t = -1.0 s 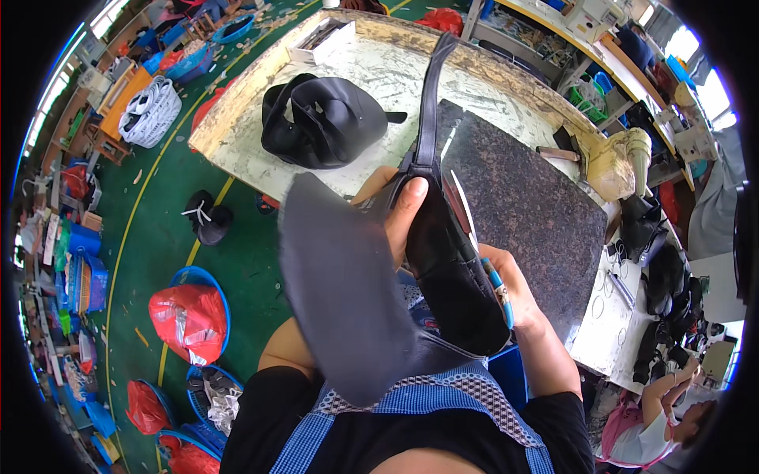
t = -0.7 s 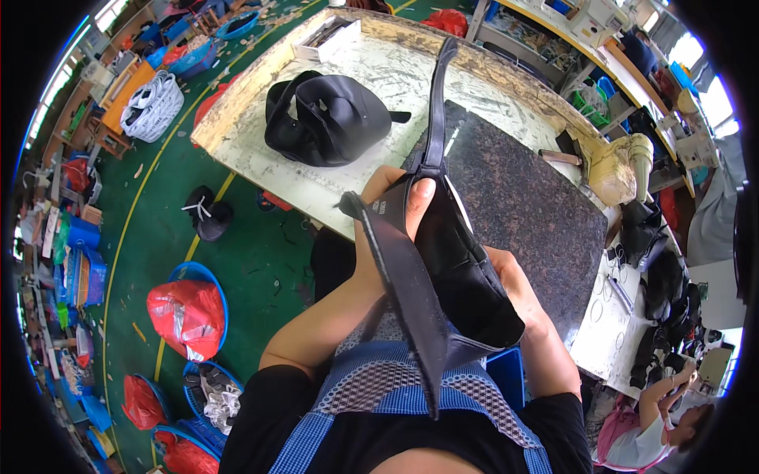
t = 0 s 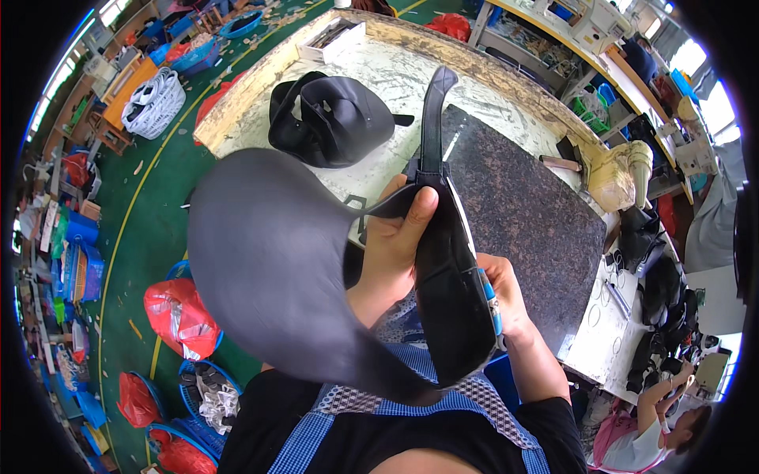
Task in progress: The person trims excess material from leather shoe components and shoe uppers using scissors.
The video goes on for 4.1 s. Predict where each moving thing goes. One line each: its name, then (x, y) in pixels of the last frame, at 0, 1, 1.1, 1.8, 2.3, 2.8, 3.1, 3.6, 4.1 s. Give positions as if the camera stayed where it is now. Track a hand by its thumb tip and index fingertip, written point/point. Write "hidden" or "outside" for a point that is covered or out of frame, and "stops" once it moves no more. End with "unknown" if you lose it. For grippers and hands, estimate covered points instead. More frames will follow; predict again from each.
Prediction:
black leather shoe upper with strap: (326, 261) (355, 197) (351, 199) (378, 233) (401, 240) (403, 238) (407, 240) (417, 246) (426, 245)
blue-handled scissors: (484, 278) (480, 271) (480, 271) (482, 260) (497, 263) (503, 251) (499, 253) (490, 254) (517, 247)
left hand: (424, 187)/(438, 202) (432, 236)/(451, 219) (430, 234)/(448, 217) (431, 241)/(427, 209) (420, 226)/(413, 200) (419, 219)/(409, 198) (423, 225)/(411, 198) (432, 239)/(412, 173) (436, 241)/(412, 168)
right hand: (450, 285)/(451, 287) (462, 302)/(480, 294) (462, 304)/(479, 296) (481, 284)/(514, 268) (492, 289)/(520, 278) (519, 274)/(531, 253) (515, 271)/(528, 256) (501, 272)/(521, 258) (502, 269)/(530, 264)

